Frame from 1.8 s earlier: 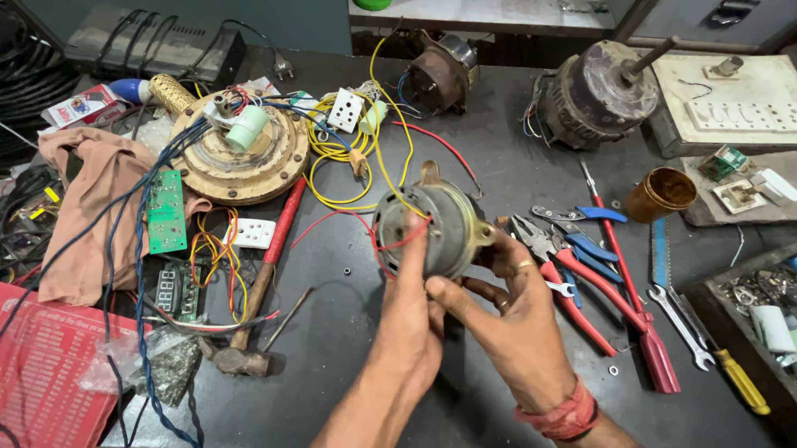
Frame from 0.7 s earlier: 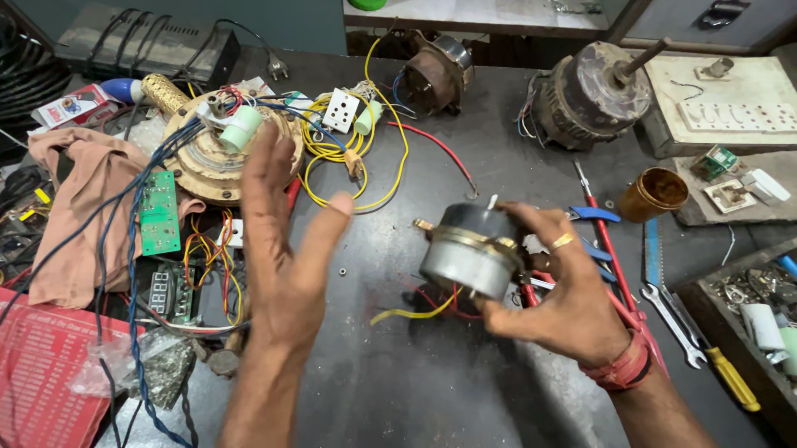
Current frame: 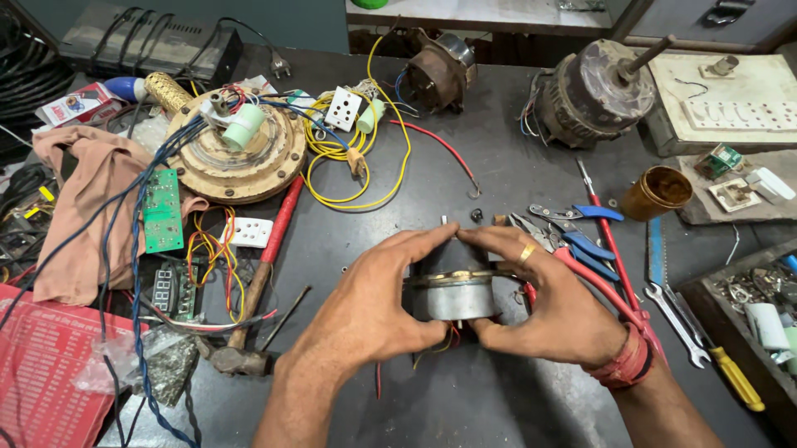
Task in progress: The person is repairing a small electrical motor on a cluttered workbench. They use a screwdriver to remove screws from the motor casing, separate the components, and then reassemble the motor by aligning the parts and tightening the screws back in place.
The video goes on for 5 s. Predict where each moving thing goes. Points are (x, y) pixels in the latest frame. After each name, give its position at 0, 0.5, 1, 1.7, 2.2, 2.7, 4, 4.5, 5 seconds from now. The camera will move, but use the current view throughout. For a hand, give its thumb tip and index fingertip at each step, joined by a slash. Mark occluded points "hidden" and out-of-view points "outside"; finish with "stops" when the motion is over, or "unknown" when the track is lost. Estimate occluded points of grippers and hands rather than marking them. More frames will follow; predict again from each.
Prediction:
small black and silver motor: (453, 280) (428, 244) (424, 239) (426, 240) (426, 239) (423, 239) (429, 243) stops
left hand: (439, 328)/(450, 224) (449, 274)/(389, 205) (449, 268)/(382, 200) (452, 270)/(388, 206) (454, 269)/(388, 204) (448, 268)/(384, 206) (446, 289)/(411, 212) (447, 290)/(412, 212) (442, 285)/(409, 210)
right hand: (480, 330)/(466, 238) (481, 275)/(477, 259) (464, 265)/(463, 259) (468, 261)/(463, 261) (469, 260)/(462, 268) (462, 265)/(459, 257) (460, 342)/(455, 320) (580, 275)/(606, 255) (565, 317)/(593, 253)

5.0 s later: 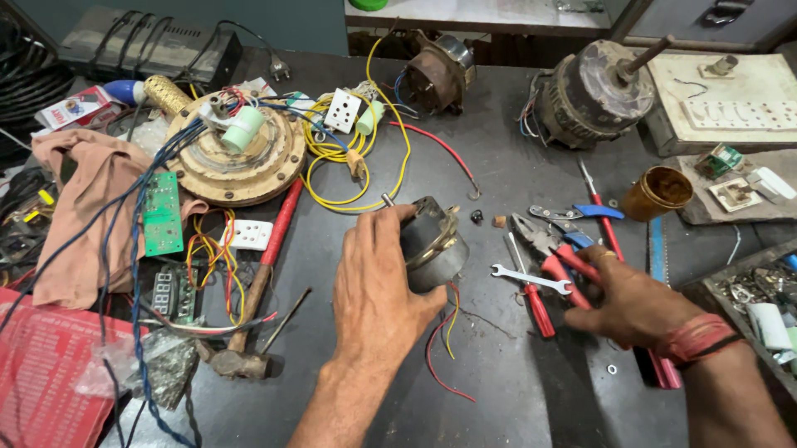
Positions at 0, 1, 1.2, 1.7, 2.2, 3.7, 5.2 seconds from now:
small black and silver motor: (430, 243) (429, 241) (429, 241) (433, 238) (426, 239) (415, 250) (443, 255)
red-handled pliers: (560, 263) (505, 180) (492, 167) (513, 124) (565, 260) stops
small silver wrench: (532, 279) (532, 279) (532, 279) (532, 279) (532, 279) (479, 257) (489, 261)
left hand: (443, 285)/(409, 211) (442, 285)/(399, 223) (444, 288)/(396, 223) (446, 287)/(402, 223) (441, 273)/(400, 198) (447, 278)/(387, 212) (480, 274)/(413, 225)
right hand: (567, 317)/(595, 253) (535, 212)/(512, 147) (535, 193)/(507, 140) (558, 171)/(542, 113) (558, 292)/(592, 252) (488, 275)/(485, 253) (488, 273)/(486, 259)

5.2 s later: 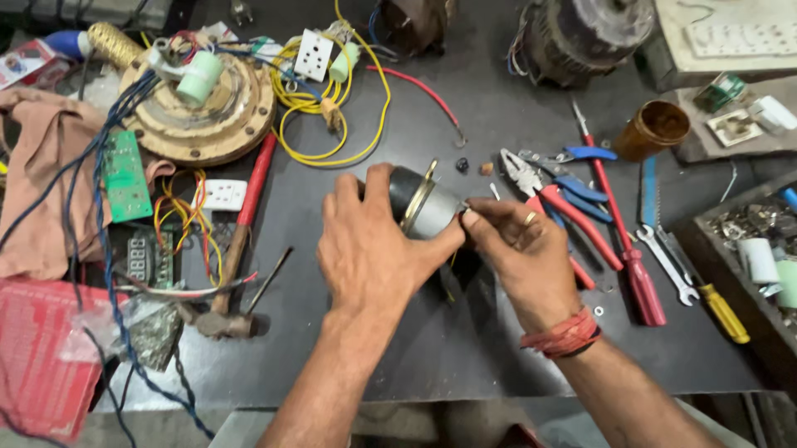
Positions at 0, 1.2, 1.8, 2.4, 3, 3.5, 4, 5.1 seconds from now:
small black and silver motor: (421, 205) (424, 199) (421, 208) (426, 208) (430, 212) (423, 208) (410, 205) (406, 199)
small silver wrench: (468, 209) (472, 196) (468, 200) (472, 206) (484, 207) (473, 201) (475, 200) (463, 187)
left hand: (460, 223)/(388, 175) (461, 220)/(386, 166) (456, 234)/(382, 173) (457, 231)/(386, 173) (462, 237)/(395, 171) (453, 231)/(384, 168) (444, 226)/(372, 168) (440, 223)/(368, 166)
right hand: (470, 222)/(468, 208) (478, 203)/(476, 191) (475, 206)/(470, 198) (480, 199)/(471, 208) (532, 162)/(481, 205) (513, 185)/(471, 203) (508, 186)/(461, 212) (518, 182)/(457, 203)

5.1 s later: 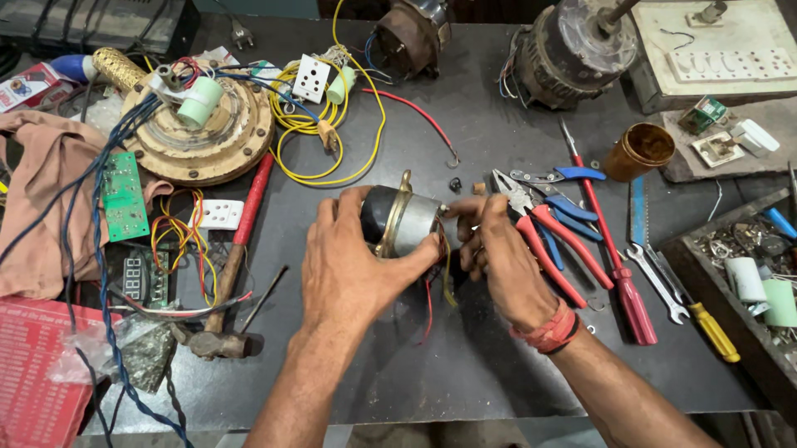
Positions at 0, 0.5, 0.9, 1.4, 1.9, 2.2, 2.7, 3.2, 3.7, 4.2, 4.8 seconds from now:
small silver wrench: (451, 214) (454, 221) hidden hidden hidden hidden (472, 232) (493, 230) stops
left hand: (431, 246)/(362, 190) (434, 251)/(370, 195) (436, 255)/(372, 195) (441, 257)/(381, 195) (443, 259)/(383, 196) (439, 257)/(377, 193) (430, 248)/(369, 194) (420, 243)/(348, 182) (422, 247)/(350, 183) stops
right hand: (506, 207)/(449, 225) (512, 196)/(455, 214) (464, 214)/(456, 214) (460, 221)/(457, 235) (462, 214)/(461, 237) (459, 217)/(459, 231) (494, 240)/(500, 227) (520, 237)/(543, 214) (595, 193)/(604, 179) (580, 217)/(588, 204) (584, 208)/(595, 195)

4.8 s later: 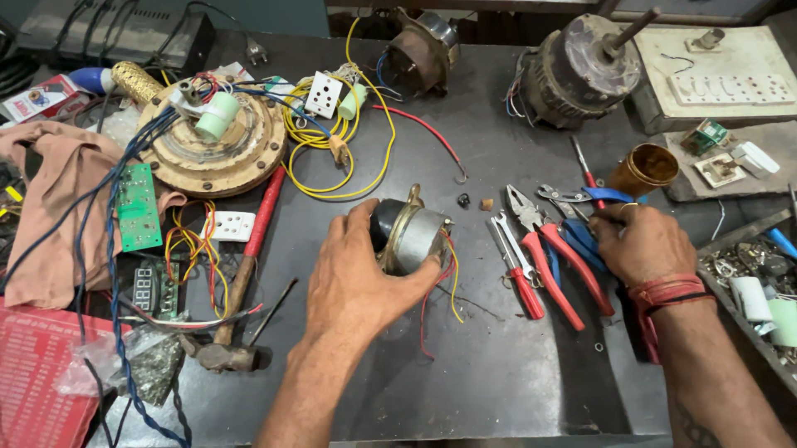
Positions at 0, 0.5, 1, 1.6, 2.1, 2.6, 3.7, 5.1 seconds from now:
long thin bolt: hidden hidden (559, 199) (471, 236) (475, 237) (473, 233) (472, 239) (476, 244)
short white wire scrap: hidden hidden hidden hidden (505, 262) hidden (568, 172) (568, 172)
left hand: (434, 263)/(368, 200) (434, 265)/(370, 205) (443, 232)/(406, 183) (446, 235)/(441, 225) (438, 230)/(440, 224) (439, 225)/(433, 223) (449, 229)/(442, 229) (456, 238)/(443, 244)
right hand: (591, 225)/(602, 213) (606, 217)/(621, 212) (610, 190)/(597, 195) (507, 238)/(498, 239) (509, 235)/(488, 234) (537, 210)/(538, 195) (499, 244)/(480, 248) (503, 237)/(490, 262)

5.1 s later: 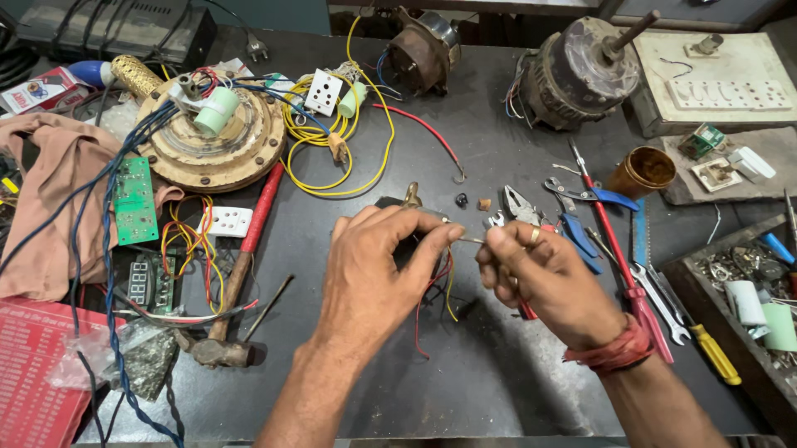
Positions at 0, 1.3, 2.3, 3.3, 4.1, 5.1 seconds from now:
small black and silver motor: (410, 240) (410, 240) (410, 240) (410, 240) (408, 238) (468, 249)
long thin bolt: (473, 240) (471, 254) (453, 253) (503, 228) (531, 200) (519, 217)
left hand: (454, 233)/(440, 239) (437, 220)/(415, 242) (437, 222)/(415, 244) (347, 246)/(333, 249) (437, 280)/(361, 233) (423, 278)/(456, 239)
right hand: (501, 234)/(487, 258) (472, 265)/(467, 256) (468, 266)/(461, 263) (512, 240)/(516, 229) (544, 206)/(526, 196) (523, 223)/(541, 167)

